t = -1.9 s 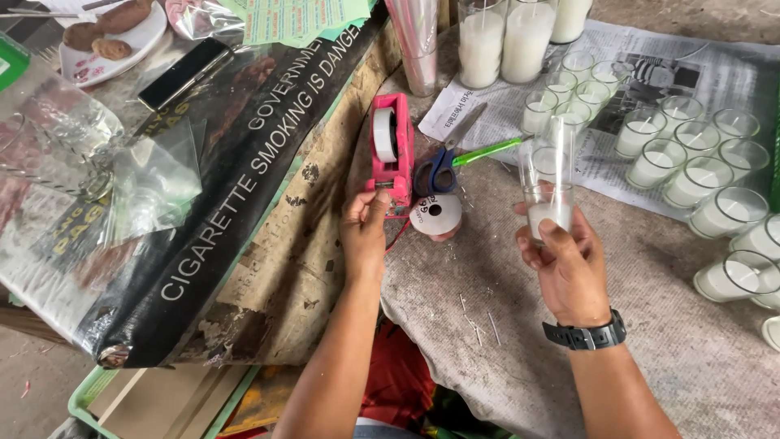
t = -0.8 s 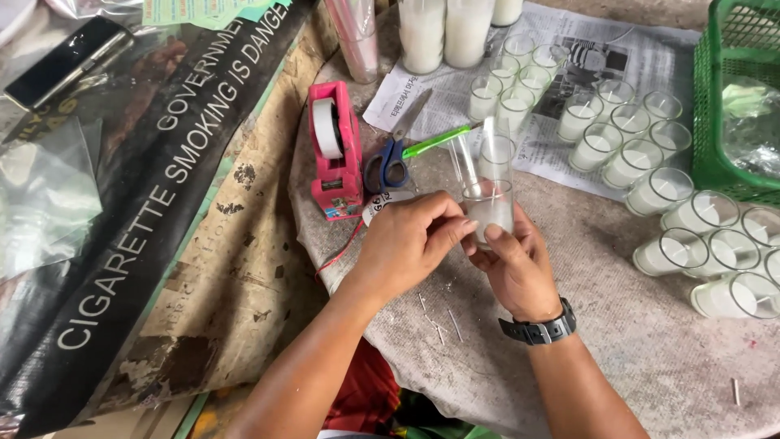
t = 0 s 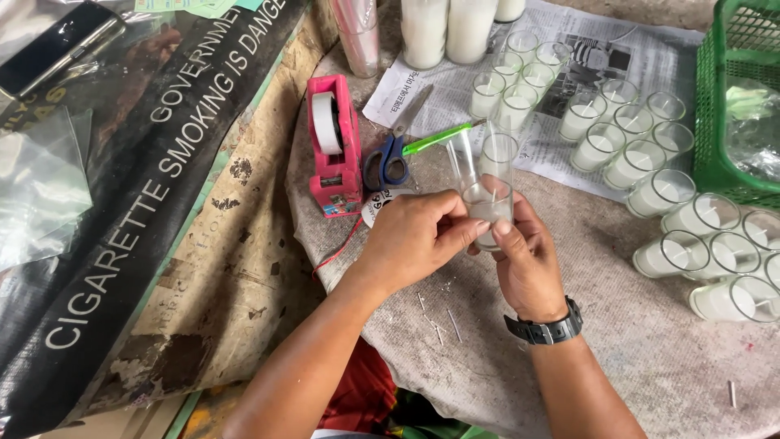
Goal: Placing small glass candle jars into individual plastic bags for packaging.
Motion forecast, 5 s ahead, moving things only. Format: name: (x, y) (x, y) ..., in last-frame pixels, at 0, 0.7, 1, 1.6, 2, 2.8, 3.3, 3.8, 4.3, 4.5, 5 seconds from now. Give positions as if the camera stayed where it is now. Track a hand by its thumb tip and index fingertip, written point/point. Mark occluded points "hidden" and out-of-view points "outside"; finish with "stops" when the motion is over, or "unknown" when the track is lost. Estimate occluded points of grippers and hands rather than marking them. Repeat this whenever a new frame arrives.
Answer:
small glass candle jar in clear wrap: (489, 212) (518, 219) (505, 220) (490, 224) (551, 182) (552, 170) stops
small glass candle jar: (669, 255) (669, 255) (669, 255) (669, 255) (669, 255) (601, 223) (545, 197) (524, 196) stops
clear plastic wrapper: hidden hidden hidden hidden hidden hidden hidden hidden (13, 174) (27, 173) (35, 171)
left hand: (483, 223)/(460, 231) (520, 234)/(488, 198) (495, 246)/(484, 206) (501, 249)/(486, 195) (549, 203)/(548, 156) (685, 240)/(691, 238) (538, 193)/(530, 186) (77, 148)/(79, 160) (39, 202)/(59, 214) (24, 204)/(53, 217) (63, 182)/(42, 192)
right hand: (498, 224)/(487, 187) (560, 207)/(510, 174) (544, 211)/(498, 179) (636, 198)/(588, 174) (630, 189)/(601, 174) (526, 177)/(515, 184) (532, 213)/(560, 165) (518, 195)/(540, 181) (527, 190)/(539, 184) stops

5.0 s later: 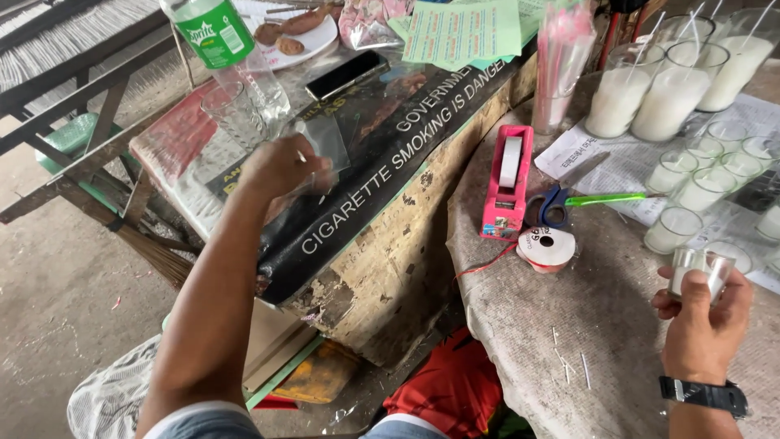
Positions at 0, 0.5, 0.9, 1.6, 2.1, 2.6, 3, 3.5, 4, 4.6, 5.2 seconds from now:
small glass candle jar: (698, 274) (699, 274) (703, 276) (699, 275) (702, 275) (695, 272) (691, 275) (670, 269) (662, 258) (656, 260) (643, 266)
clear plastic wrapper: (317, 149) (312, 134) (313, 110) (285, 96) (273, 81) (498, 189) (604, 245) (625, 238) (614, 239) (621, 231) (606, 236)
left hand: (328, 159)/(312, 163) (296, 142)/(297, 153) (277, 114)/(289, 108) (288, 109)/(282, 103) (286, 73)/(270, 64) (480, 188)/(484, 182) (607, 245)/(604, 247) (627, 239)/(630, 239) (614, 225)/(615, 226) (611, 221)/(608, 222) (594, 213)/(589, 212)
right hand: (702, 271)/(715, 269) (699, 271)/(712, 269) (705, 271)/(716, 271) (701, 271)/(713, 268) (704, 271)/(715, 271) (698, 275)/(694, 256) (713, 277)/(686, 252) (709, 269)/(673, 238) (697, 273)/(656, 235) (669, 280)/(656, 231) (658, 289)/(635, 246)

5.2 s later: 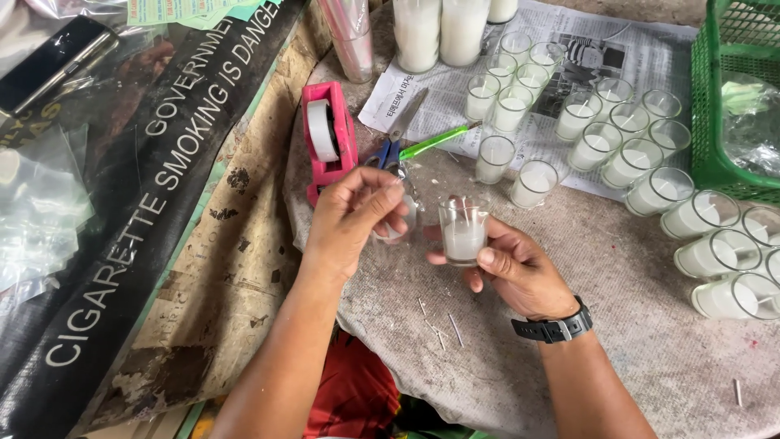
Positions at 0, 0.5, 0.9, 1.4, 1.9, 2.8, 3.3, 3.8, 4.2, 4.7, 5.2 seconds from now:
small glass candle jar: (463, 230) (464, 223) (483, 209) (482, 211) (480, 212) (454, 242) (455, 260) (463, 264) (456, 261) (476, 225) (461, 239)
clear plastic wrapper: (420, 210) (438, 206) (473, 195) (472, 191) (469, 195) (444, 215) (446, 229) (450, 229) (452, 222) (455, 215) (451, 223)
pink tape dispenser: (329, 143) (329, 143) (326, 153) (325, 162) (326, 176) (329, 165) stops
left hand: (401, 189)/(398, 187) (294, 166)/(298, 168) (319, 173)/(315, 192) (310, 173)/(311, 190) (297, 214)/(302, 208) (363, 260)/(363, 260) (485, 258)/(473, 255) (470, 251)/(472, 251) (486, 295)/(457, 241) (349, 239)/(287, 191) (324, 211)/(295, 172)
right hand: (480, 256)/(453, 209) (481, 237)/(452, 216) (495, 226)/(467, 205) (491, 229)/(467, 212) (490, 228)/(463, 205) (465, 257)/(438, 243) (461, 272)/(444, 235) (465, 278)/(439, 251) (460, 290)/(468, 200) (482, 254)/(478, 197) (467, 262)/(454, 205)

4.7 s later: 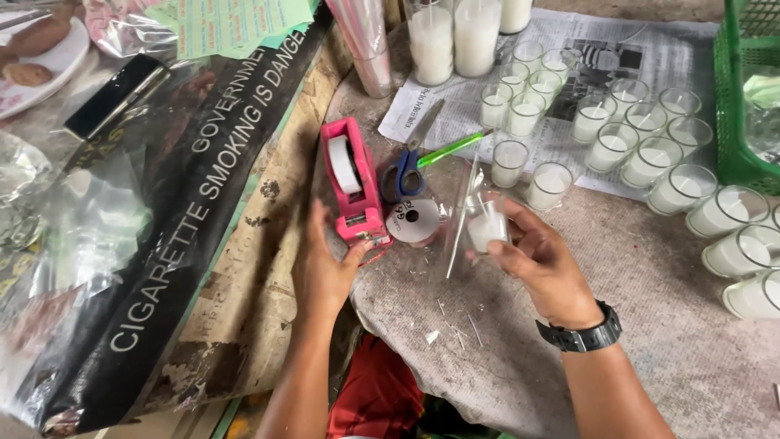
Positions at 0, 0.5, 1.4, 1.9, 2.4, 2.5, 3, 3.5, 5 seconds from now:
small glass candle jar: (486, 226) (470, 239) (490, 238) (492, 244) (489, 251) (490, 250) (474, 249) stops
clear plastic wrapper: (467, 217) (461, 224) (431, 222) (436, 227) (460, 216) (460, 216) (465, 208) (479, 210) (477, 208)
left hand: (369, 243)/(312, 199) (346, 217)/(319, 182) (364, 213)/(375, 225) (378, 199)/(388, 204) (413, 193)/(410, 195) (415, 190)/(413, 194) (428, 196)/(417, 188) (445, 202)/(434, 208) (461, 248)/(450, 250)
right hand: (492, 253)/(489, 200) (476, 259)/(464, 208) (504, 265)/(476, 207) (517, 247)/(477, 212) (540, 246)/(466, 228) (521, 247)/(469, 231) (514, 229)/(458, 223) (504, 237)/(469, 224) (502, 237)/(477, 221)

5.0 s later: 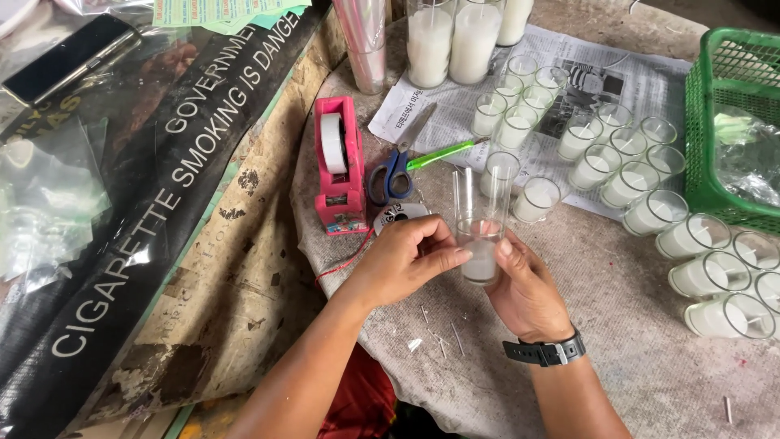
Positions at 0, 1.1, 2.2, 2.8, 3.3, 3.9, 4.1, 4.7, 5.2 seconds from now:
small glass candle jar: (479, 252) (507, 229) (503, 230) (497, 228) (490, 229) (480, 239) (482, 238) (483, 234) (497, 236)
clear plastic wrapper: (480, 213) (508, 191) (505, 191) (497, 192) (491, 193) (474, 201) (476, 200) (478, 199) (493, 196)
left hand: (465, 254)/(452, 255) (332, 199)/(313, 199) (337, 200)/(336, 196) (344, 220)/(345, 220) (323, 242)/(323, 242) (470, 250)/(457, 255) (473, 243)/(450, 249) (466, 250)/(457, 249) (475, 248)/(468, 253)
right hand: (503, 244)/(475, 226) (515, 243)/(493, 220) (505, 238)/(486, 220) (498, 237)/(482, 221) (497, 241)/(476, 224) (483, 255)/(469, 234) (484, 255)/(468, 232) (487, 246)/(484, 201) (508, 247)/(497, 209)

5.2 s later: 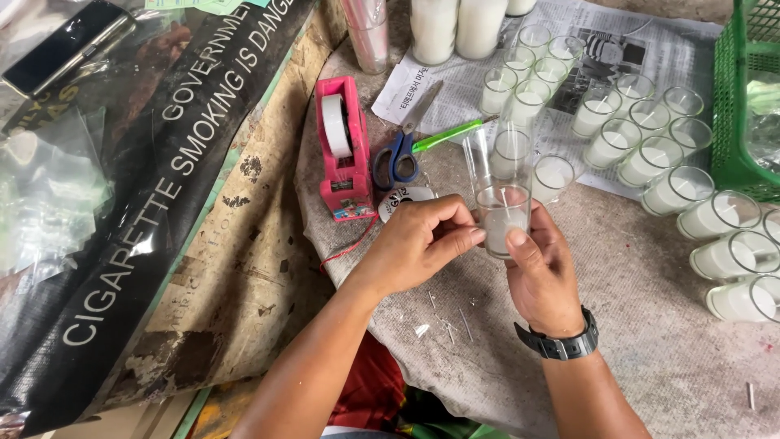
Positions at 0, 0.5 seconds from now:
left hand: (479, 233)/(473, 239) (470, 249)/(467, 234)
right hand: (515, 231)/(504, 192) (523, 226)/(479, 199)

